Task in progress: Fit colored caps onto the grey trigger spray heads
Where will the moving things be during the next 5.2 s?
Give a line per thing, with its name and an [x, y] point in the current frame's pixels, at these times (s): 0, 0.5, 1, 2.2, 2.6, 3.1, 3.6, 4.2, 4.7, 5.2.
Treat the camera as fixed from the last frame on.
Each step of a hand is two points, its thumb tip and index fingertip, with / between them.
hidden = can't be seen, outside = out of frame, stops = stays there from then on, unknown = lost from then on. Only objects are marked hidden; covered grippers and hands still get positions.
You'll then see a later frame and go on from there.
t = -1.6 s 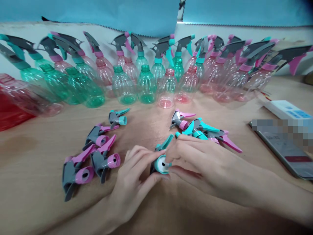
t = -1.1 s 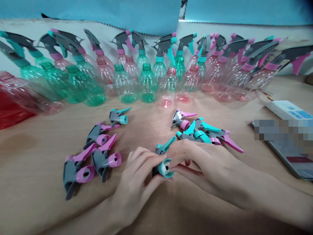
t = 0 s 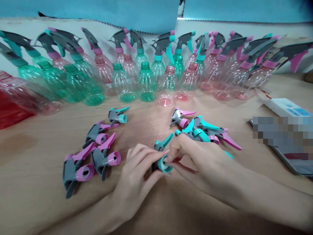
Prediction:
grey spray head with teal cap: [162, 161] [161, 160] [165, 162] [156, 181] outside [90, 187] [88, 184] stops
grey spray head with pink cap: [178, 118] [178, 118] [178, 118] [178, 118] [178, 118] [178, 118] [179, 117] [171, 117] [168, 151] [170, 173]
left hand: [162, 166]/[168, 156] [163, 167]/[166, 154] [168, 171]/[171, 180] [167, 192]/[170, 169] outside/[90, 223] [106, 187]/[106, 172] [172, 135]/[179, 131] [177, 120]/[180, 118] [185, 166]/[183, 147] [176, 188]/[178, 174]
right hand: [178, 163]/[174, 162] [177, 164]/[174, 164] [178, 165]/[171, 175] [186, 191]/[175, 201] [167, 201]/[168, 204] [173, 177]/[173, 170] [206, 166]/[200, 156] [185, 164]/[178, 138] [207, 150]/[209, 151] [194, 176]/[192, 197]

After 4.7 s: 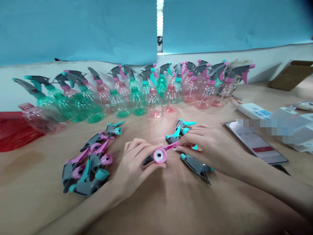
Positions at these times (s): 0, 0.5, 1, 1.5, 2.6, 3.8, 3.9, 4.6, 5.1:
grey spray head with pink cap: [156, 156] [157, 174] [152, 170] [147, 161] [145, 162] [150, 167] [150, 169] [148, 164] [149, 164]
left hand: [164, 164]/[162, 149] [155, 180]/[158, 171] [154, 177]/[155, 157] [148, 162]/[147, 151] [150, 164]/[147, 151] [153, 168]/[153, 158] [154, 169]/[153, 161] [152, 166]/[151, 154] [153, 168]/[152, 155]
right hand: [178, 149]/[183, 150] [165, 167]/[163, 182] [158, 169]/[163, 156] [159, 163]/[163, 158] [154, 157]/[151, 168] [152, 162]/[153, 165] [152, 162]/[152, 166] [154, 150]/[152, 158] [158, 156]/[155, 161]

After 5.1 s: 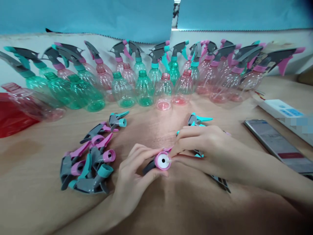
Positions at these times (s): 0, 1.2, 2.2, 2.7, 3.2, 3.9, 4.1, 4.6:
grey spray head with pink cap: [158, 162] [159, 165] [158, 163] [157, 162] [156, 162] [134, 162] [122, 140] [123, 140]
left hand: [165, 170]/[164, 155] [166, 171]/[165, 156] [164, 168]/[165, 154] [165, 170]/[165, 155] [165, 167]/[164, 155] [141, 168]/[144, 153] [130, 146]/[131, 135] [145, 154]/[146, 143]
right hand: [176, 159]/[172, 164] [172, 160]/[176, 173] [174, 161]/[170, 174] [171, 165]/[165, 168] [165, 170]/[168, 166] [168, 187]/[158, 184] [179, 182]/[175, 179] [218, 178]/[208, 159]

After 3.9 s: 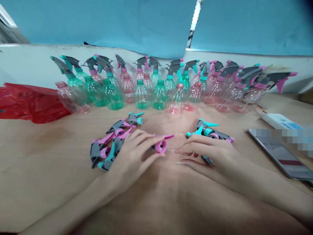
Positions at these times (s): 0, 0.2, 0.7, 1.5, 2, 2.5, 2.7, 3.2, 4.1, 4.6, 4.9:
grey spray head with pink cap: [157, 146] [144, 131] stops
grey spray head with teal cap: [195, 134] [195, 134] [195, 134] [203, 138] [196, 155] [188, 157] [189, 157] [188, 154] [187, 154] [186, 153] [184, 155]
left hand: [161, 152]/[164, 140] [149, 137]/[151, 128] [162, 144]/[162, 136] [208, 141]/[202, 140] [197, 157]/[203, 148] [189, 160]/[192, 154] [191, 157]/[191, 159] [190, 157]/[193, 147] [190, 158]/[195, 146] [191, 158]/[190, 147] [192, 159]/[191, 147]
right hand: [185, 162]/[177, 161] [193, 162]/[189, 161] [224, 164]/[215, 151] [227, 169]/[219, 159] [235, 156]/[232, 155] [201, 148]/[203, 159] [202, 151]/[207, 160] [203, 157]/[209, 151] [207, 156]/[198, 170] [202, 141]/[213, 137] [199, 143]/[205, 144]

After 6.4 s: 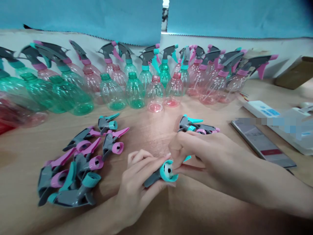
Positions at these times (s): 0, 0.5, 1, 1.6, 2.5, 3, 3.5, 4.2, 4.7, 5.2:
grey spray head with teal cap: [163, 173] [164, 176] [162, 172] [160, 173] [91, 149] [96, 146] stops
grey spray head with teal cap: [186, 123] [186, 123] [186, 123] [186, 123] [186, 123] [186, 123] [188, 126] [187, 162] [176, 181] [167, 173]
left hand: [172, 182]/[173, 163] [174, 185]/[174, 167] [171, 178]/[169, 171] [171, 177]/[169, 166] [88, 153]/[88, 130] [147, 150]/[157, 140] [185, 132]/[192, 126] [183, 165]/[190, 153] [175, 190]/[183, 171] [169, 181]/[172, 168]
right hand: [178, 168]/[181, 168] [177, 176]/[180, 169] [176, 169]/[175, 170] [175, 173]/[174, 172] [172, 168]/[172, 169] [220, 154]/[218, 155] [203, 156]/[198, 142] [213, 171]/[202, 162] [185, 180]/[185, 187] [182, 169]/[189, 181]

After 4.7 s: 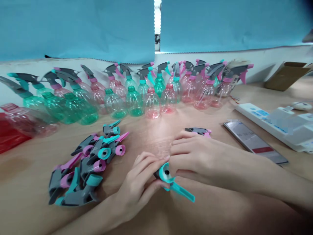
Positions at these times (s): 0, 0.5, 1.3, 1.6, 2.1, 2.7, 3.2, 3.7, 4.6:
grey spray head with teal cap: [165, 173] [158, 167] [153, 159] stops
left hand: [166, 182]/[174, 167] [161, 175]/[165, 165] [154, 164]/[156, 154] [155, 166]/[156, 154] [155, 165]/[156, 154] [158, 165]/[154, 154] [159, 166]/[155, 154] [159, 166]/[155, 155] [158, 167]/[157, 159]
right hand: [173, 172]/[174, 179] [171, 163]/[176, 172] [169, 164]/[166, 164] [165, 163]/[163, 161] [164, 159]/[160, 169] [165, 150]/[174, 139] [166, 153]/[169, 152] [166, 155]/[165, 155] [165, 159]/[163, 157]

